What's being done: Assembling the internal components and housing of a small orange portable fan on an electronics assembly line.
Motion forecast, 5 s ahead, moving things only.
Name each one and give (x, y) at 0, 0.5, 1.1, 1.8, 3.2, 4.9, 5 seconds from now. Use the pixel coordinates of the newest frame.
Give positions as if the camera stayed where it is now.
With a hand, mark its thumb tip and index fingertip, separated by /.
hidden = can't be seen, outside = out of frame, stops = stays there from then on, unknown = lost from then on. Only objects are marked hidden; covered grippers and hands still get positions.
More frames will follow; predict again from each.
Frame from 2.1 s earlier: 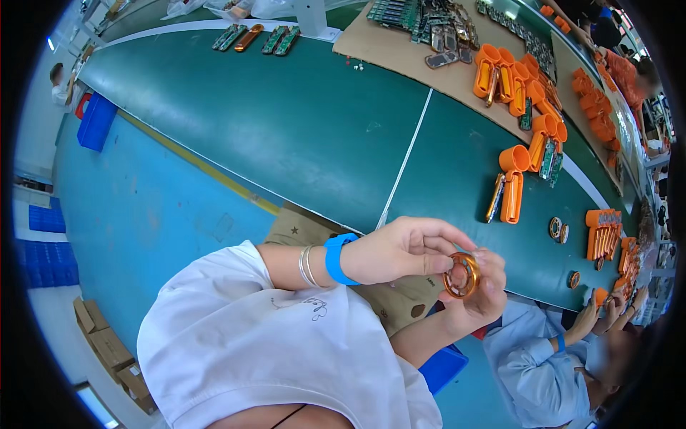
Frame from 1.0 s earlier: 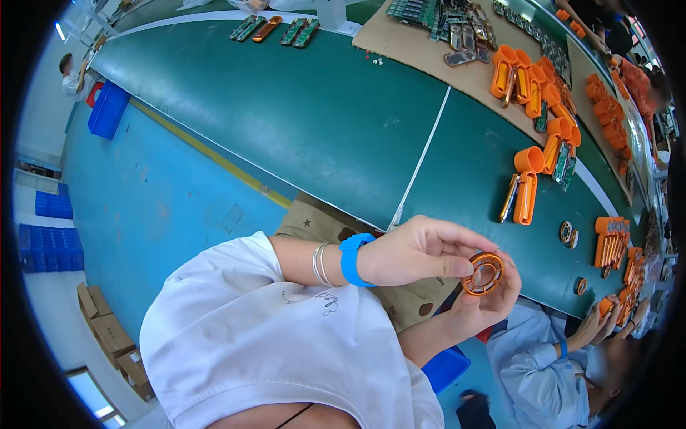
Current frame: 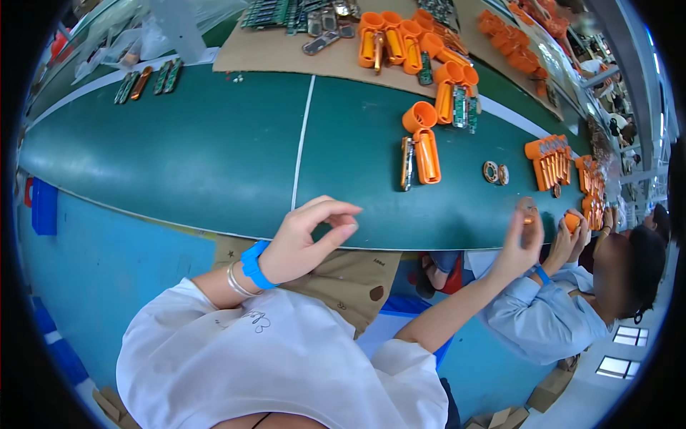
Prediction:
copper fan ring: (526, 211) (553, 196) stops
copper fan ring: (531, 218) (531, 218) (535, 218) (367, 264) (382, 247) (538, 209) (538, 209)
copper fan ring: (503, 175) (503, 175) (503, 175) (503, 175) (503, 175) (448, 214) (433, 228)
left hand: (347, 230)/(358, 210) (330, 219)/(340, 206) (332, 217)/(341, 208) (383, 278)/(394, 210) (367, 231)/(400, 211) (350, 236)/(360, 210) (357, 242)/(369, 214)
right hand: (517, 214)/(532, 211) (549, 202)/(554, 216) (528, 214)/(545, 212) (371, 270)/(428, 230) (379, 267)/(424, 210) (455, 216)/(481, 185) (433, 243)/(466, 202)

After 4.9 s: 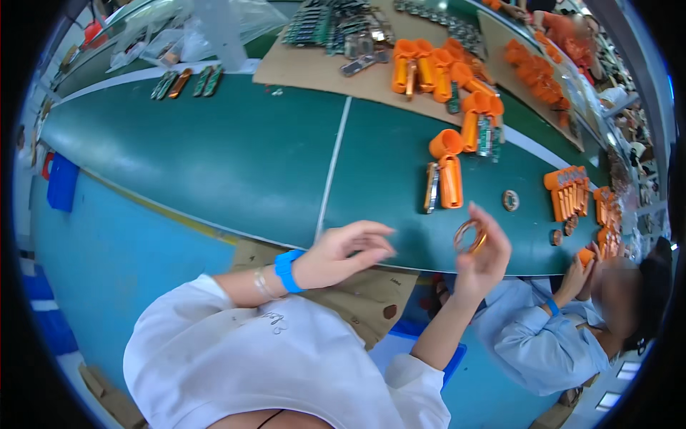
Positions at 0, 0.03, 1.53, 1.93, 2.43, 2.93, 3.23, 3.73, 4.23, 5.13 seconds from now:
copper fan ring: (469, 237) (455, 248) (404, 263) (446, 264) (448, 269) (442, 269) (415, 274) (400, 275) (400, 273) (555, 243)
left hand: (375, 251)/(387, 228) (382, 257)/(396, 233) (390, 267)/(402, 262) (387, 266)/(396, 253) (387, 267)/(378, 260) (387, 278)/(383, 270) (388, 272)/(401, 261) (391, 277)/(400, 266) (396, 264)/(409, 271) (362, 239)/(357, 239)
right hand: (475, 241)/(501, 213) (453, 264)/(486, 228) (403, 297)/(438, 247) (462, 298)/(464, 251) (467, 302)/(459, 251) (460, 302)/(454, 249) (414, 309)/(453, 254) (383, 305)/(454, 268) (375, 307)/(450, 254) (548, 241)/(558, 253)

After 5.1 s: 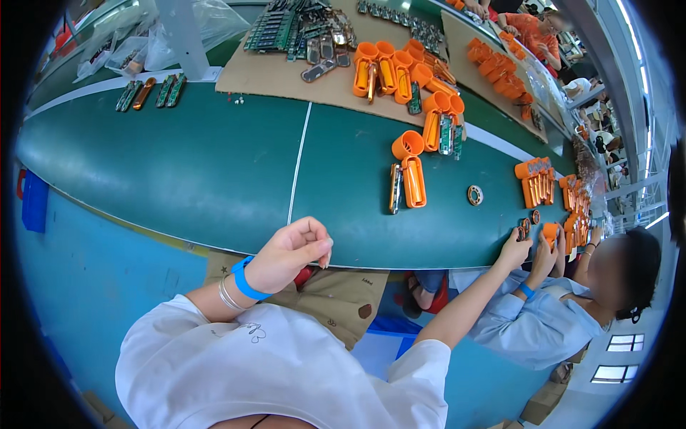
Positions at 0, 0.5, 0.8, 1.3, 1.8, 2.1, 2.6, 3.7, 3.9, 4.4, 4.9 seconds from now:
copper fan ring: (475, 195) (472, 198) (445, 220) (352, 267) (347, 262) (341, 263) (344, 267) (349, 277) (350, 272) (358, 275) (358, 272)
left hand: (327, 244)/(323, 244) (327, 246)/(323, 245) (342, 259)/(346, 257) (358, 254)/(368, 261) (366, 251)/(365, 264) (365, 255)/(364, 268) (366, 283)/(355, 282) (362, 265)/(367, 266) (363, 266)/(369, 269) (358, 270)/(374, 255) (358, 263)/(374, 253)
right hand: (516, 228)/(528, 238) (466, 202)/(481, 184) (449, 232)/(462, 199) (392, 283)/(391, 240) (400, 278)/(387, 231) (392, 279)/(392, 224) (372, 291)/(410, 227) (347, 309)/(442, 242) (349, 307)/(439, 236) (360, 305)/(420, 244) (353, 297)/(421, 248)

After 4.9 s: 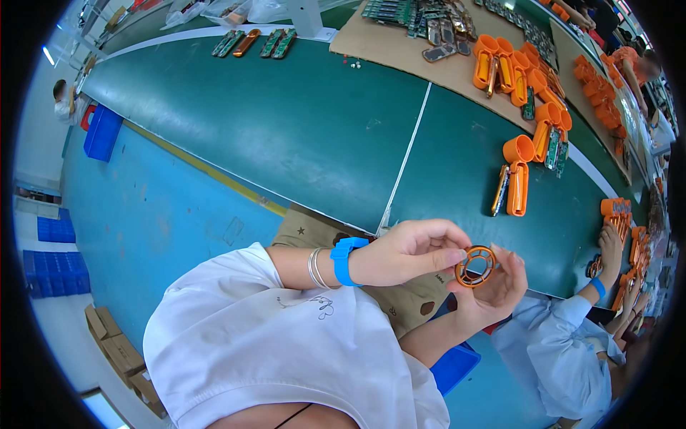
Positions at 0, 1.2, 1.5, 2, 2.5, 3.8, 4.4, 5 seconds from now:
copper fan ring: (475, 267) (582, 272) (584, 281) (587, 274) (587, 279) (588, 286) stops
left hand: (455, 257)/(470, 251) (394, 204)/(393, 211) (398, 202)/(397, 209) (385, 188)/(386, 145) (386, 204)/(397, 150) (369, 211)/(374, 174) (377, 220)/(390, 175) (372, 226)/(409, 210)
right hand: (436, 291)/(514, 257) (578, 270)/(580, 281) (581, 274)/(583, 287) (584, 271)/(588, 280) (583, 276)/(586, 282) (586, 284)/(588, 290) unknown

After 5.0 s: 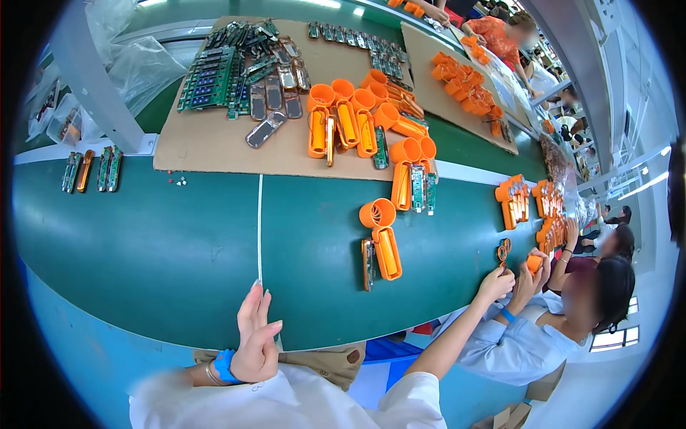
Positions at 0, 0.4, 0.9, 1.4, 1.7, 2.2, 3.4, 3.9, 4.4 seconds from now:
left hand: (263, 336)/(285, 327) (265, 344)/(295, 332) (275, 344)/(302, 353) (269, 361)/(296, 364) (271, 363)/(295, 367) (271, 358)/(294, 369) (274, 353)/(298, 348) (302, 410)/(338, 369) (301, 403)/(279, 345)
right hand: (502, 268)/(506, 272) (502, 268)/(506, 272) (507, 267)/(507, 268) (506, 265)/(495, 268) (507, 265)/(499, 268) (509, 266)/(495, 276) (510, 286)/(488, 286) (269, 405)/(255, 369) (260, 398)/(254, 384)

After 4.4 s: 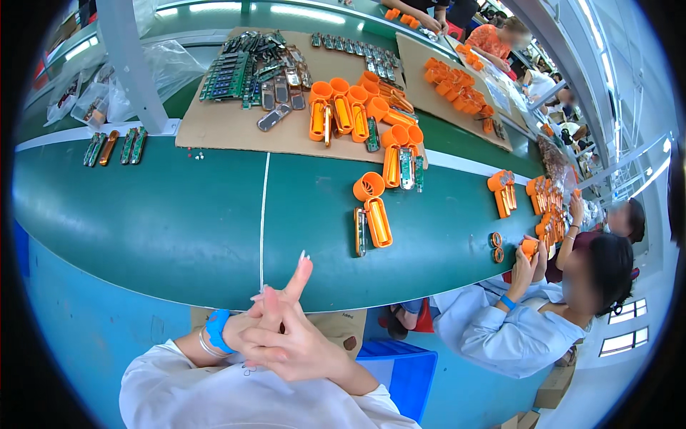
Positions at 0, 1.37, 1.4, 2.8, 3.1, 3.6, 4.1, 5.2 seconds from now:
left hand: (287, 360)/(270, 281) (269, 358)/(258, 255) (270, 358)/(258, 256) (230, 322)/(164, 248) (206, 320)/(159, 234) (181, 288)/(193, 211) (196, 314)/(202, 224) (222, 350)/(228, 259)
right hand: (248, 358)/(243, 336) (242, 363)/(258, 305) (240, 362)/(247, 307) (243, 354)/(242, 308) (248, 361)/(240, 314) (246, 370)/(226, 322) (252, 358)/(235, 302) (269, 337)/(276, 272)

